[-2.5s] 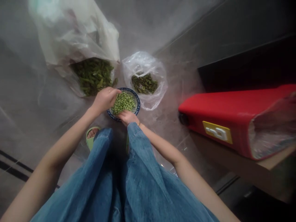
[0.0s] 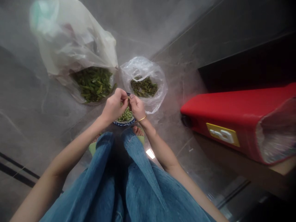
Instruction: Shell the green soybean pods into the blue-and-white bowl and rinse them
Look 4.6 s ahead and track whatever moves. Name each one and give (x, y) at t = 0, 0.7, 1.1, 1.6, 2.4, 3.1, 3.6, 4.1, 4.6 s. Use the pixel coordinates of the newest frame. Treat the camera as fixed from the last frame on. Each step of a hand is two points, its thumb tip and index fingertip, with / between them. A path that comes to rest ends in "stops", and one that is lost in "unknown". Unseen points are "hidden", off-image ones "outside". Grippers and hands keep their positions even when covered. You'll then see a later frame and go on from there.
green soybean pod: (129, 96) (126, 101) (127, 101) (114, 87) hidden hidden hidden hidden hidden
left hand: (126, 99)/(126, 97) (122, 102)/(119, 98) (125, 104)/(125, 107) (110, 89)/(111, 89) (131, 83)/(136, 80) (129, 83)/(131, 83) (125, 88)/(131, 88) (133, 95)/(135, 92) (129, 99)/(134, 95)

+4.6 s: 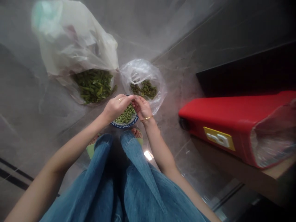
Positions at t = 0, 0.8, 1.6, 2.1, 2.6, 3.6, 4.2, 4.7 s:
green soybean pod: (133, 98) (129, 100) (128, 102) (126, 101) (126, 103) hidden hidden hidden
left hand: (129, 102)/(134, 98) (126, 101)/(124, 95) (125, 102)/(127, 99) (122, 101)/(120, 95) (123, 104)/(124, 99) (101, 79)/(102, 79) (120, 93)/(124, 94) (124, 98)/(128, 100)
right hand: (133, 96)/(135, 98) (129, 102)/(129, 101) (128, 106)/(127, 103) (125, 102)/(126, 102) (126, 99)/(125, 103) (125, 106)/(122, 104) (147, 93)/(147, 88) (148, 93)/(146, 88)

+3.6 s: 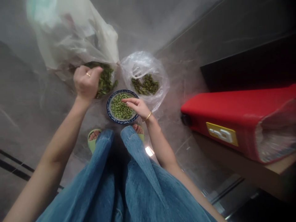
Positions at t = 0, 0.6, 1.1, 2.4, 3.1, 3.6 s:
green soybean pod: hidden hidden (153, 87) (134, 95) (128, 97) (125, 97)
left hand: (101, 73)/(102, 73) (121, 88)/(125, 89) (125, 93)/(129, 95) (130, 97)/(133, 93) (124, 100)/(127, 96) (122, 100)/(122, 95)
right hand: (126, 101)/(124, 99) (148, 88)/(149, 83) (150, 88)/(148, 83) (134, 94)/(133, 96) (127, 94)/(127, 99) (125, 101)/(126, 100)

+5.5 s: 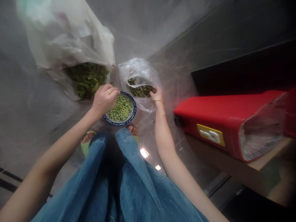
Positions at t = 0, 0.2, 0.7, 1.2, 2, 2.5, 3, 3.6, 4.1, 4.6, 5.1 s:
green soybean pod: (153, 91) (154, 90) (132, 98) (123, 99) (123, 98) (119, 101) (124, 101) hidden hidden hidden hidden
green soybean pod: hidden hidden hidden hidden hidden hidden hidden hidden hidden (134, 92) (128, 97)
left hand: (116, 94)/(119, 96) (117, 95)/(120, 97) (128, 101)/(131, 95) (120, 103)/(124, 96) (118, 102)/(122, 100) (116, 102)/(118, 99) (119, 104)/(121, 102) (85, 74)/(90, 72) (114, 92)/(119, 90) (114, 93)/(119, 92) (125, 99)/(126, 90)
right hand: (150, 93)/(151, 88) (151, 92)/(150, 88) (132, 99)/(132, 100) (124, 97)/(121, 100) (121, 98)/(120, 99) (119, 104)/(119, 101) (120, 103)/(120, 101) (133, 101)/(127, 101) (131, 94)/(132, 89) (131, 93)/(132, 92) (130, 97)/(132, 97)

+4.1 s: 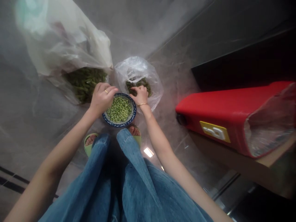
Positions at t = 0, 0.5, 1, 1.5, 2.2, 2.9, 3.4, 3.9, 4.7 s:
green soybean pod: hidden (134, 93) (127, 98) (121, 101) (122, 102) (119, 104) (118, 104) (117, 109) (115, 109)
left hand: (113, 94)/(118, 92) (113, 95)/(118, 94) (124, 100)/(125, 91) (118, 105)/(120, 99) (119, 106)/(123, 101) (117, 107)/(120, 99) (116, 107)/(117, 106) (115, 111)/(111, 109) (113, 110)/(110, 111)
right hand: (131, 95)/(132, 89) (131, 93)/(131, 93) (129, 98)/(131, 98) (122, 99)/(119, 99) (122, 100)/(122, 105) (120, 104)/(122, 107) (117, 104)/(121, 107) (115, 110)/(123, 112) (114, 108)/(119, 111)

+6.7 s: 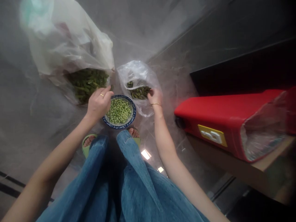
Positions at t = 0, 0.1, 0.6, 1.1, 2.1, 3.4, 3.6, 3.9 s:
green soybean pod: (150, 92) (150, 92) (147, 92) (125, 101) (119, 106) hidden hidden hidden
left hand: (109, 98)/(114, 96) (111, 99)/(115, 98) (115, 102)/(119, 101) (122, 104)/(124, 92) (116, 105)/(114, 101) (94, 84)/(92, 83) (94, 83)/(93, 73) (110, 97)/(112, 90)
right hand: (149, 94)/(149, 91) (148, 93)/(148, 92) (145, 90)/(146, 89) (128, 99)/(126, 100) (120, 107)/(120, 105) (120, 113)/(117, 110) (141, 94)/(138, 91) (142, 90)/(142, 88)

